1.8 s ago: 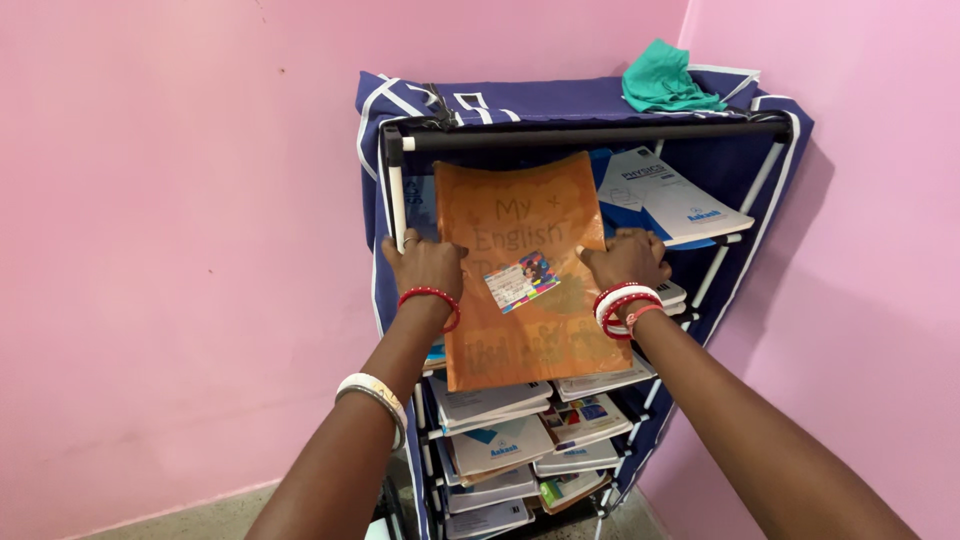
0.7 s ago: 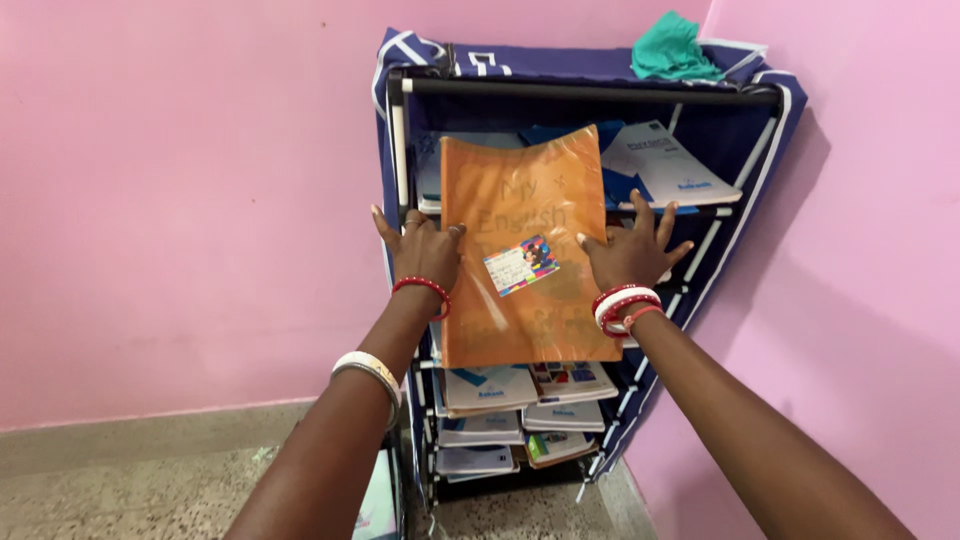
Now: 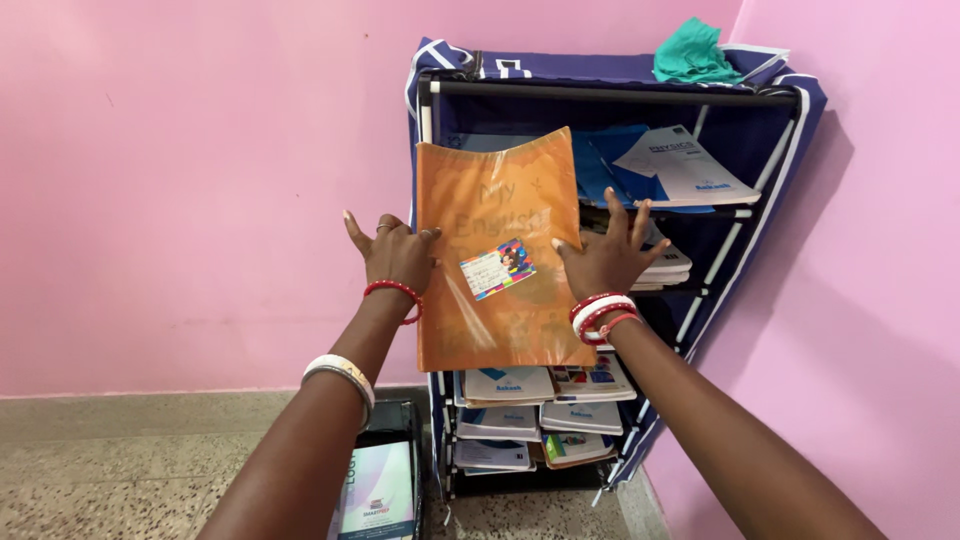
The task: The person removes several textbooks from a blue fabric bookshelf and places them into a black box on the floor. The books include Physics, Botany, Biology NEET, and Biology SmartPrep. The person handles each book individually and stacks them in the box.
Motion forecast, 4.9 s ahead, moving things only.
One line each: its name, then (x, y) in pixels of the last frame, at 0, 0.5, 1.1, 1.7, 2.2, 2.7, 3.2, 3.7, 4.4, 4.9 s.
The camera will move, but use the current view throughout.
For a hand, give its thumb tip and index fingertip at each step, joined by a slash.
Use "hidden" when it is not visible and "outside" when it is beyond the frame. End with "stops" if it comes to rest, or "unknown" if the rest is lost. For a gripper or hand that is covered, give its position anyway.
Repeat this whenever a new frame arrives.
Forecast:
orange covered English book: (501, 255) (461, 255) (406, 258) (365, 257) (355, 280) (351, 317) (349, 348) (364, 374) (388, 426) (404, 444)
left hand: (434, 262)/(435, 235) (394, 268)/(394, 243) (349, 276)/(347, 252) (318, 277)/(317, 256) (319, 302)/(318, 283) (317, 337)/(317, 319) (312, 367)/(313, 351) (323, 391)/(325, 378) (354, 436)/(356, 424) (373, 454)/(375, 444)
right hand: (553, 246)/(572, 245) (516, 246)/(532, 244) (458, 248)/(470, 242) (412, 249)/(422, 245) (398, 273)/(409, 268) (392, 314)/(404, 312) (389, 340)/(400, 338) (399, 365)/(409, 361) (418, 416)/(428, 412) (431, 434)/(439, 432)

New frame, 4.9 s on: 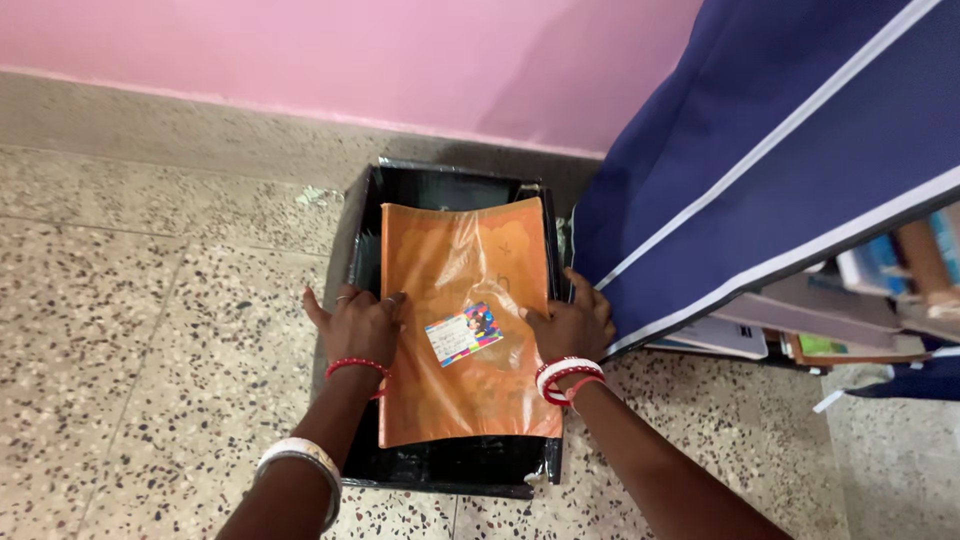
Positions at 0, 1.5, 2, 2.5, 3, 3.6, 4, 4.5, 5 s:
orange covered English book: (466, 324) (445, 385) (445, 385) (445, 385) (445, 385) (445, 385) hidden hidden hidden
left hand: (394, 324)/(400, 303) (479, 350)/(473, 265) (554, 318)/(552, 177) outside unknown
right hand: (523, 314)/(538, 311) (523, 316)/(539, 259) (596, 273)/(618, 183) outside unknown

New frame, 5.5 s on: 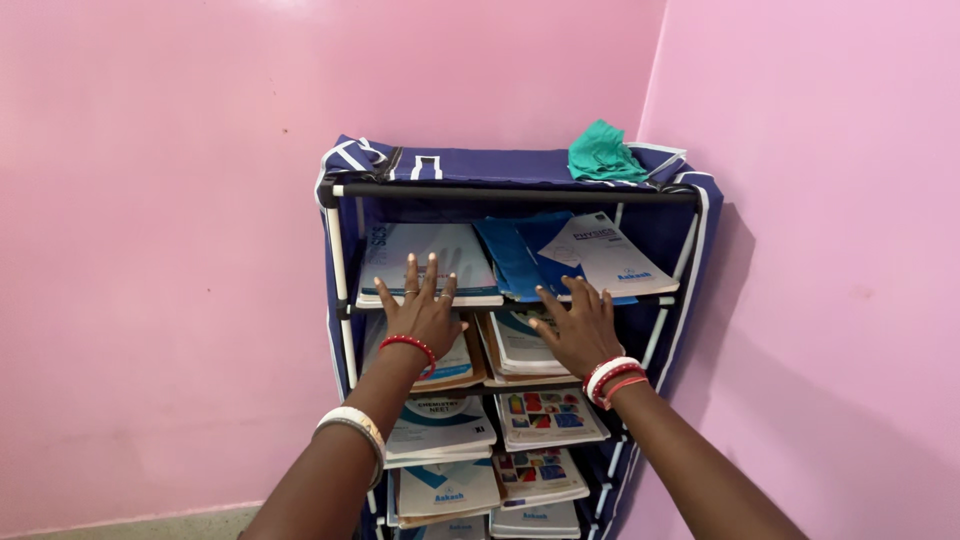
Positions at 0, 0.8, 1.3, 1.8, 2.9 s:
left hand: (465, 326)/(452, 276) (448, 301)/(436, 267) (503, 273)/(488, 251) (550, 262)/(530, 263) (541, 258)/(521, 263)
right hand: (534, 325)/(542, 289) (498, 308)/(510, 283) (546, 281)/(556, 262) (595, 272)/(598, 268) (597, 263)/(618, 256)

